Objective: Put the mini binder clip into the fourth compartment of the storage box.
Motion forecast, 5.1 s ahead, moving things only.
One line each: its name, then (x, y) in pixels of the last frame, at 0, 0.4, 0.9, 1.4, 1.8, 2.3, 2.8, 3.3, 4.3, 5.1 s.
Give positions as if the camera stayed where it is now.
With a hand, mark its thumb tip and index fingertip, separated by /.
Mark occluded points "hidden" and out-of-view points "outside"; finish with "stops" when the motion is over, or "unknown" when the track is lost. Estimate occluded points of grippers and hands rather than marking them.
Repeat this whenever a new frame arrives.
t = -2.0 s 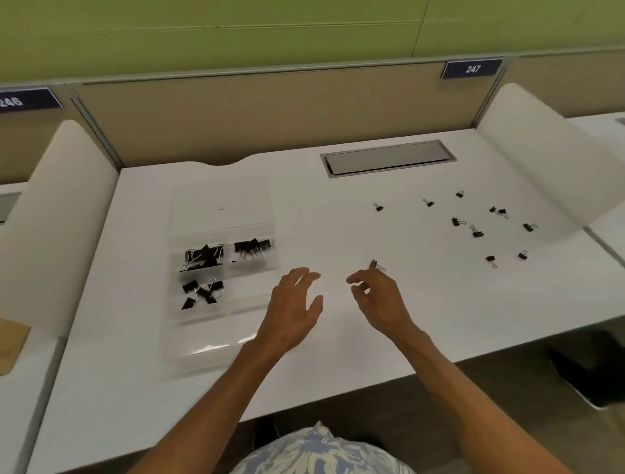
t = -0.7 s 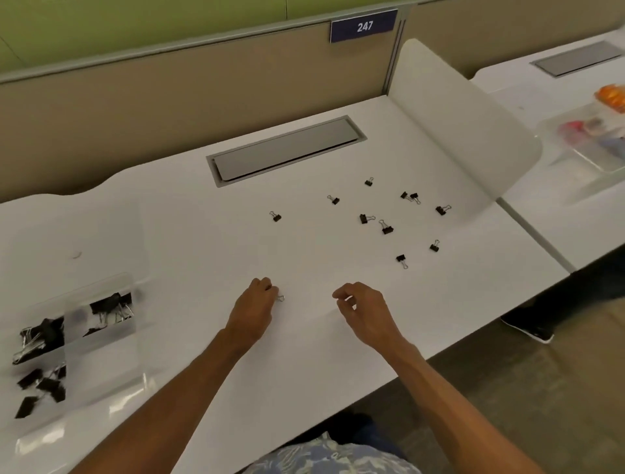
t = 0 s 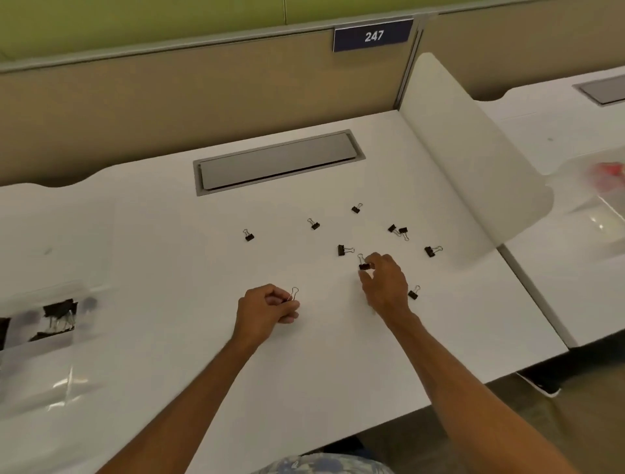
black binder clip: (292, 298) (300, 286) (241, 297) (78, 357) (11, 378) (32, 371) (38, 373) (44, 375) stops
black binder clip: (363, 265) (365, 262) (306, 273) (134, 326) (39, 358) (48, 361) (53, 366) (58, 370) stops
left hand: (297, 305)/(289, 302) (304, 293)/(301, 292) (241, 302)/(241, 302) (64, 371)/(68, 363) outside (11, 380)/(12, 368) (24, 359)/(33, 343) (137, 323)/(139, 308) (333, 296)/(328, 275) (344, 259)/(341, 239)
right hand: (364, 271)/(366, 263) (364, 264)/(369, 258) (302, 284)/(304, 275) (126, 335)/(126, 329) (18, 372)/(17, 360) (31, 366)/(27, 358) (58, 341)/(50, 338) (187, 313)/(179, 308) (385, 285)/(376, 280) (445, 261)/(434, 241)

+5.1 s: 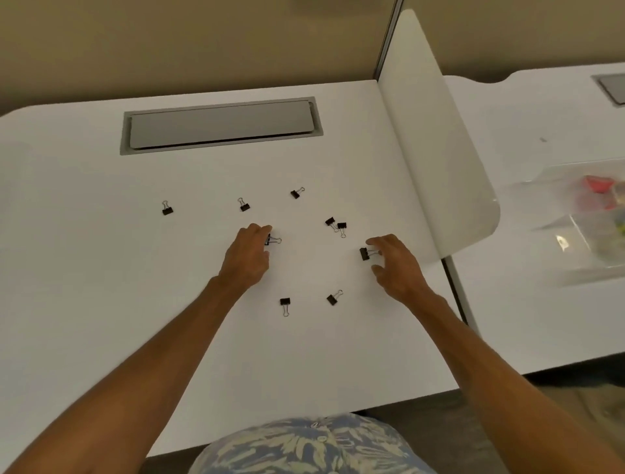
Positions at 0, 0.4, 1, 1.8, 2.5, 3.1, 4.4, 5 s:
black binder clip: (270, 239) (269, 244) (244, 275) outside outside outside outside outside
black binder clip: (366, 253) (360, 256) (318, 275) (48, 402) outside outside outside outside
left hand: (265, 250)/(267, 227) (269, 249)/(266, 242) (244, 283)/(241, 270) outside outside outside outside (93, 386)/(96, 362)
right hand: (377, 268)/(370, 243) (368, 260)/(360, 250) (317, 282)/(322, 278) (42, 421)/(40, 416) outside outside outside (157, 389)/(156, 380)

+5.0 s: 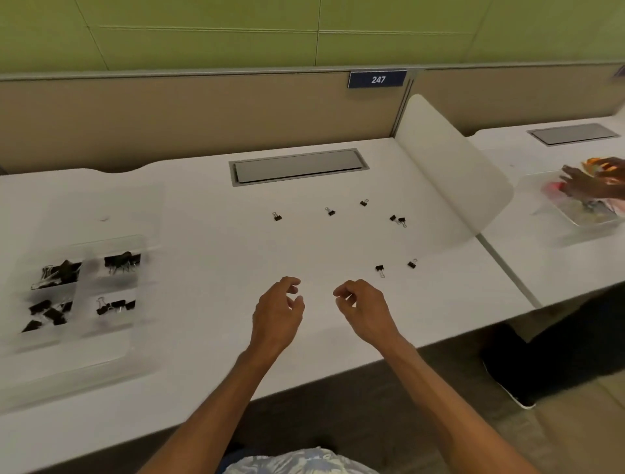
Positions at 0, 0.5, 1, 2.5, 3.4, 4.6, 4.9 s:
mini black binder clip: (380, 269) (380, 269) (380, 269) (346, 277) (145, 422) (91, 346) (93, 350)
mini black binder clip: (412, 264) (412, 264) (412, 264) (387, 259) (206, 367) (106, 338) (110, 345)
left hand: (301, 296)/(298, 281) (349, 287)/(346, 274) (389, 271)/(376, 257) (357, 275)/(352, 272) (153, 433)/(140, 425) (70, 341)/(75, 336) (74, 347)/(78, 335)
right hand: (340, 298)/(335, 294) (387, 281)/(385, 276) (412, 264)/(416, 266) (385, 262)/(379, 257) (208, 369)/(200, 365) (99, 337)/(91, 336) (107, 338)/(94, 339)

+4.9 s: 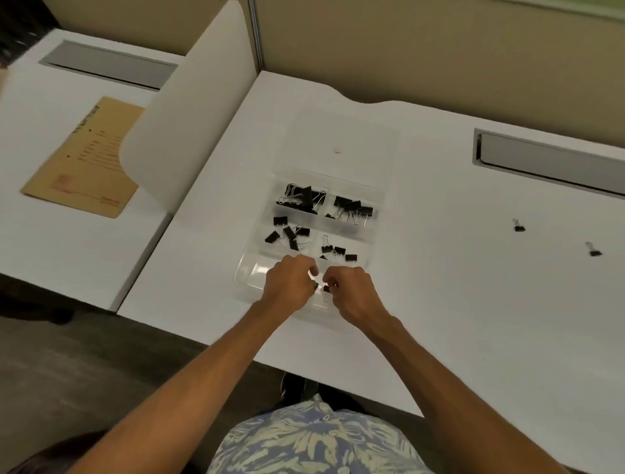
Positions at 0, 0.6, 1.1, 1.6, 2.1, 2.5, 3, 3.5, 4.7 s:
left hand: (311, 280)/(315, 270) (340, 277)/(346, 271) (451, 343)/(455, 328) outside outside outside outside outside outside
right hand: (338, 287)/(326, 281) (370, 288)/(362, 282) (484, 351)/(478, 342) outside outside outside outside outside outside

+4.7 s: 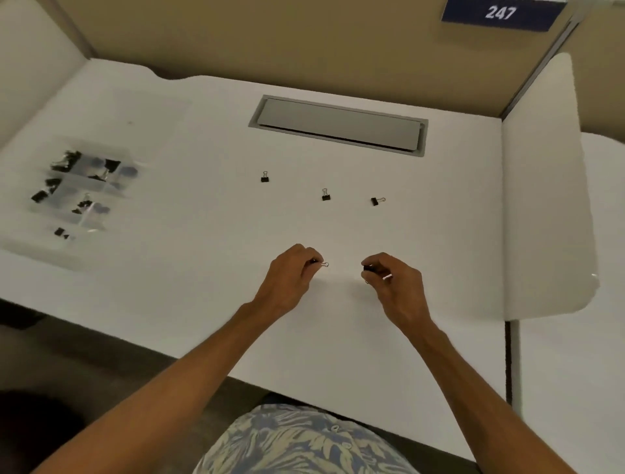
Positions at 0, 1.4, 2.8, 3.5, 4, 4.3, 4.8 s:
mini black binder clip: (317, 262) outside hidden (70, 231) stops
mini black binder clip: (370, 269) (47, 259) hidden (70, 244) stops
left hand: (317, 264)/(321, 264) outside (22, 229)/(27, 206) (88, 275)/(108, 247) (199, 305)/(212, 275) (250, 292)/(262, 266) (310, 224)/(314, 207)
right hand: (366, 274)/(364, 268) (32, 264)/(26, 260) (43, 227)/(63, 215) (130, 288)/(156, 269) (248, 327)/(271, 303) (298, 305)/(314, 287) (356, 224)/(364, 216)

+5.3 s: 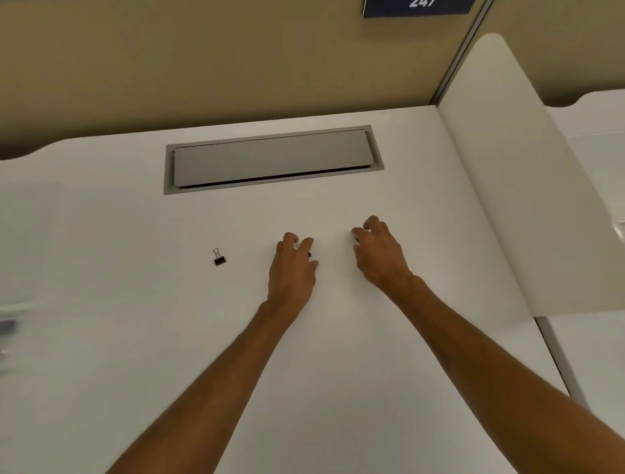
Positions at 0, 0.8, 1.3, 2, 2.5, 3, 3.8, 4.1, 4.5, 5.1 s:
mini black binder clip: (308, 254) (283, 296) (247, 418) outside outside outside outside stops
mini black binder clip: (357, 238) (356, 277) (327, 381) outside outside outside outside stops
left hand: (314, 260)/(308, 239) (289, 299)/(287, 290) (259, 442)/(222, 405) outside outside outside outside outside outside (77, 404)/(75, 367)
right hand: (361, 245)/(359, 234) (362, 285)/(353, 278) (340, 404)/(323, 393) outside outside outside outside outside outside (173, 357)/(170, 347)

